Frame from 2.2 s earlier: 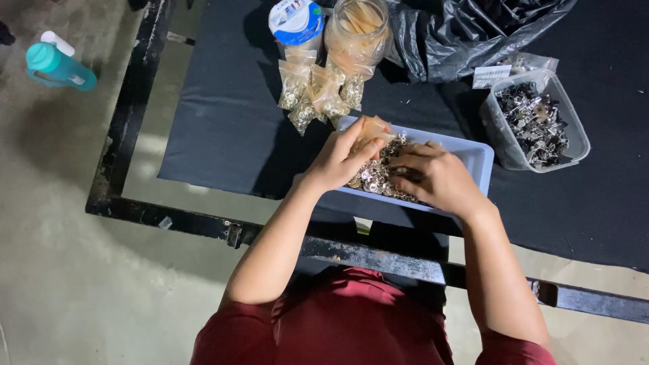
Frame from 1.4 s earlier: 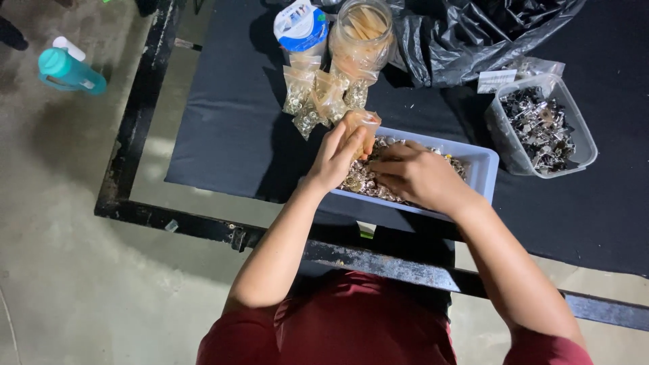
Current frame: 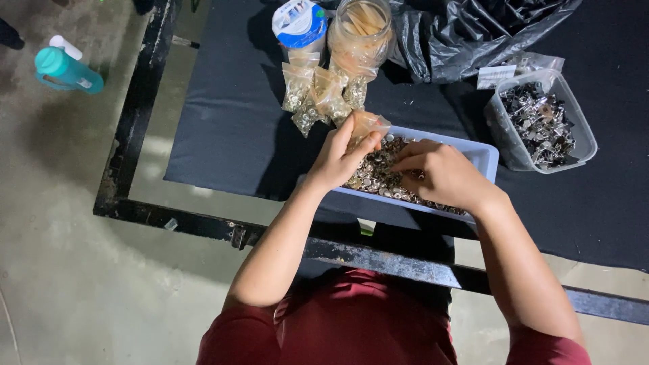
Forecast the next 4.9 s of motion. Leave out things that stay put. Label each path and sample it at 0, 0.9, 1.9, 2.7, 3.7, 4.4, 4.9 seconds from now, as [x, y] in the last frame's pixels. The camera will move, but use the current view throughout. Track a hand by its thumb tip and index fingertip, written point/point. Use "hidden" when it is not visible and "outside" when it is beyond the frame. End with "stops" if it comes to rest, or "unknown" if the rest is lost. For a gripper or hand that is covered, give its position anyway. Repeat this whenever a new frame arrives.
small clear zip bag: [368, 129] [383, 145] [375, 138] [375, 136] [401, 130] [377, 115] [386, 118]
left hand: [376, 136]/[379, 127] [398, 153]/[376, 87] [392, 144]/[397, 124] [390, 144]/[392, 123] [408, 129]/[423, 117] [378, 105]/[397, 95] [389, 116]/[406, 105]
right hand: [402, 181]/[396, 175] [370, 189]/[390, 173] [387, 188]/[387, 171] [414, 169]/[410, 156] [404, 184]/[404, 163] [409, 163]/[401, 154] [403, 159]/[403, 152]

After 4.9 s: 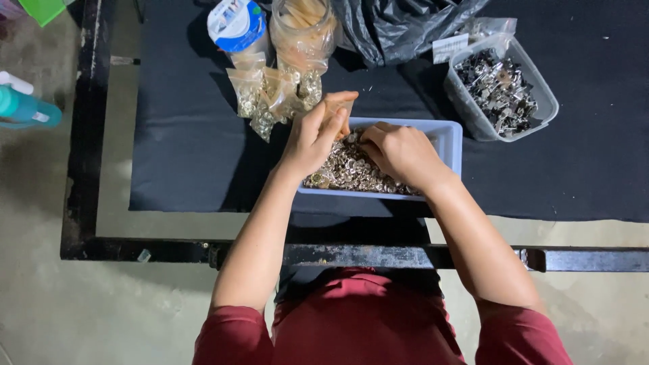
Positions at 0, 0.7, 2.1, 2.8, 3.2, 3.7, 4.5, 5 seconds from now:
small clear zip bag: [338, 114] [345, 138] [345, 143] [348, 145] [346, 140] [354, 140] [340, 116] [320, 108]
left hand: [341, 111]/[356, 97] [364, 143]/[365, 133] [369, 145]/[370, 138] [363, 148]/[365, 141] [362, 139]/[367, 135] [360, 145]/[356, 139] [353, 119]/[357, 110] [320, 106]/[326, 87]
right hand: [368, 150]/[367, 142] [375, 136]/[368, 138] [373, 147]/[367, 124] [373, 153]/[365, 132] [365, 144]/[367, 141] [366, 138]/[365, 142] [383, 130]/[380, 116] [359, 169]/[359, 164]

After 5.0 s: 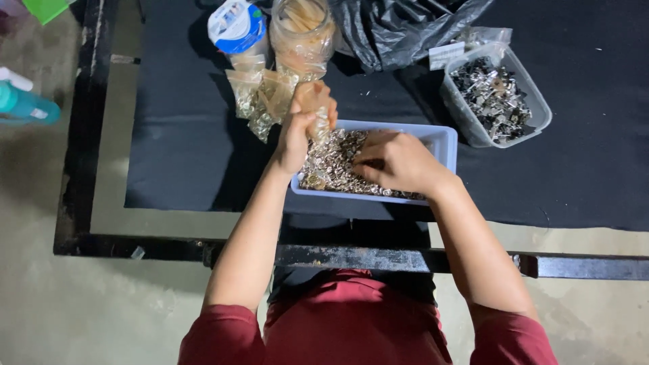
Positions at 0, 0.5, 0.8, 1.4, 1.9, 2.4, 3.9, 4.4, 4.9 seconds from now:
small clear zip bag: [317, 109] [314, 111] [311, 107] [313, 105] [310, 105] [311, 107] [358, 141] [359, 147] [359, 146]
left hand: [317, 108]/[324, 89] [318, 94]/[301, 76] [303, 90]/[309, 80] [299, 93]/[307, 86] [303, 92]/[313, 82] [306, 91]/[316, 82] [369, 154]/[363, 136] [373, 160]/[364, 145] [373, 155]/[363, 146]
right hand: [355, 170]/[355, 166] [325, 176]/[324, 149] [322, 165]/[320, 145] [356, 177]/[352, 164] [321, 157]/[319, 149] [338, 165]/[336, 159] [383, 154]/[376, 147] [386, 148]/[388, 137] [396, 138]/[394, 126]

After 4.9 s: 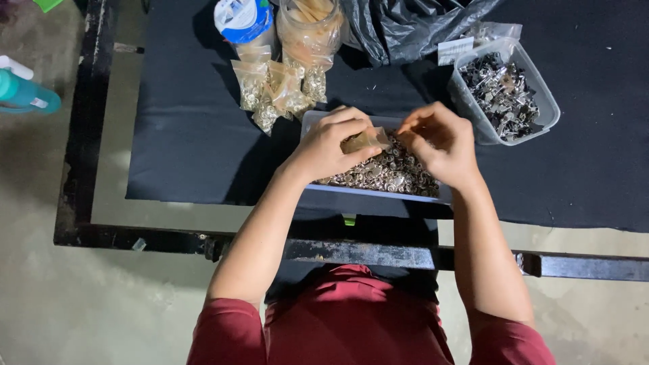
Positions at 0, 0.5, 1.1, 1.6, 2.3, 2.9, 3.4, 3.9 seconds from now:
small clear zip bag: [365, 141] [386, 144] [484, 130] [464, 131] [416, 148] [406, 140] [397, 144] [408, 142]
left hand: [380, 151]/[369, 141] [395, 161]/[399, 131] [435, 182]/[434, 166] [422, 180]/[425, 172] [381, 152]/[380, 147] [367, 148]/[376, 139] [361, 149]/[371, 140] [381, 145]/[389, 142]
right hand: [403, 134]/[402, 122] [381, 162]/[398, 159] [453, 128]/[462, 126] [434, 129]/[443, 130] [398, 169]/[397, 148] [390, 153]/[392, 136] [382, 155]/[378, 139] [384, 150]/[386, 148]

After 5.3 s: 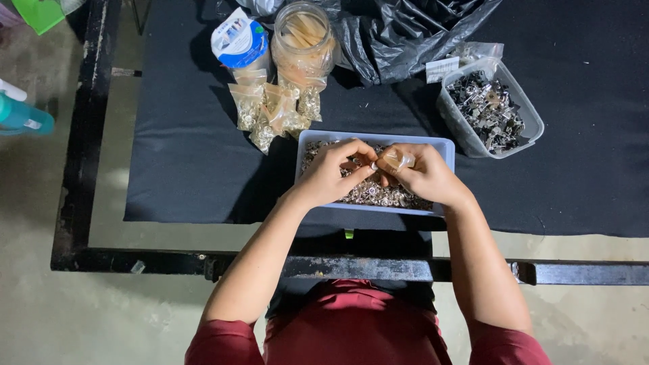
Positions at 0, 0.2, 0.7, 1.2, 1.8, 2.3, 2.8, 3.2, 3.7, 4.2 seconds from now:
small clear zip bag: [396, 160] [394, 160] [398, 161] [384, 163] [393, 157] [446, 148] [434, 145] [431, 145] [446, 138] [403, 163]
left hand: [370, 169]/[376, 160] [370, 171]/[376, 163] [365, 159]/[373, 156] [367, 155]/[372, 151] [375, 157]/[383, 157] [413, 192]/[419, 181] [420, 198]/[407, 192] [422, 199]/[413, 194] [419, 195]/[416, 193] [371, 174]/[372, 170]
right hand: [376, 165]/[379, 178] [375, 173]/[379, 177] [384, 172]/[382, 168] [383, 177]/[383, 167] [389, 168]/[387, 158] [436, 150]/[429, 153] [425, 146]/[422, 148] [422, 148]/[420, 149] [435, 140]/[429, 140] [388, 169]/[385, 166]

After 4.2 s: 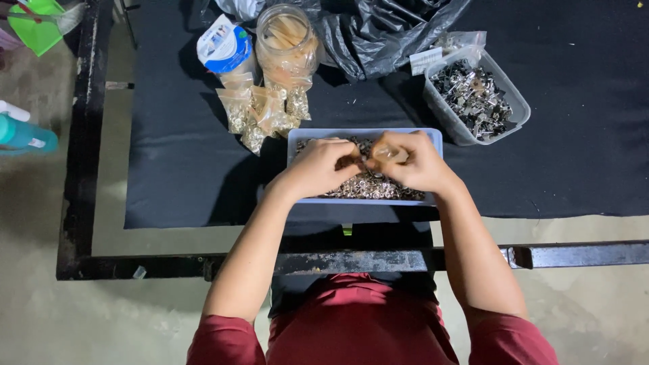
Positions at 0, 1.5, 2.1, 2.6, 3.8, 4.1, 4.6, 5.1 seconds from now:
small clear zip bag: [388, 154] [374, 174] [382, 153] [378, 169] [380, 169] [382, 172] [379, 174] [377, 169]
left hand: [359, 167]/[360, 164] [349, 163]/[344, 155] [339, 164]/[337, 156] [331, 146]/[336, 142] [333, 168]/[340, 158] [320, 150]/[332, 149] [323, 156]/[333, 150] [335, 157]/[341, 152]
right hand: [374, 161]/[371, 158] [357, 199]/[358, 164] [380, 164]/[382, 145] [380, 175]/[369, 162] [380, 173]/[370, 164] [373, 175]/[362, 165] [371, 181]/[359, 168] [364, 172]/[357, 156]

